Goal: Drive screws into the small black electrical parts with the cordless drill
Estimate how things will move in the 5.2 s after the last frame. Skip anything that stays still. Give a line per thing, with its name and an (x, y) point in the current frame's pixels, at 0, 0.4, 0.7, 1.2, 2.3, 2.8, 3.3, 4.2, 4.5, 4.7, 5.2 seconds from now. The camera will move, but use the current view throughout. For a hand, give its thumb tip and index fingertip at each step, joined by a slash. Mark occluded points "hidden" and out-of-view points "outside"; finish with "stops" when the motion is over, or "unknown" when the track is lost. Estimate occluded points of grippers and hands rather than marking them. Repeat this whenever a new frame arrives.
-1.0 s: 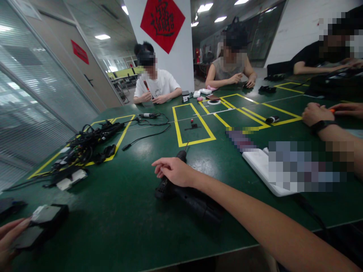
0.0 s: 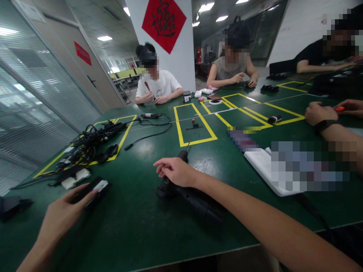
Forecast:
black cordless drill: (178, 190) (178, 190) (178, 190) (176, 183) (117, 163) (138, 173) (142, 177) (146, 175) stops
small black electrical part with white inserts: hidden (155, 150) (169, 144) (168, 146) (168, 146) (173, 143) stops
right hand: (163, 169)/(152, 168) (156, 196)/(150, 177) (182, 199)/(176, 172) (187, 199)/(183, 172) (160, 142)/(160, 134) (171, 145)/(171, 138) (175, 144)/(173, 136) stops

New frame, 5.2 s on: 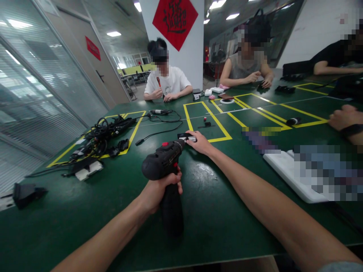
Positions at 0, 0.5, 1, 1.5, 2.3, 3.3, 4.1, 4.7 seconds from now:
black cordless drill: (167, 168) (164, 167) (163, 166) (164, 166) (165, 165) (168, 161) stops
left hand: (182, 177)/(182, 172) (179, 175)/(180, 168) (178, 175)/(178, 170) (177, 175)/(178, 170) (179, 173)/(178, 170) (181, 170)/(180, 165) stops

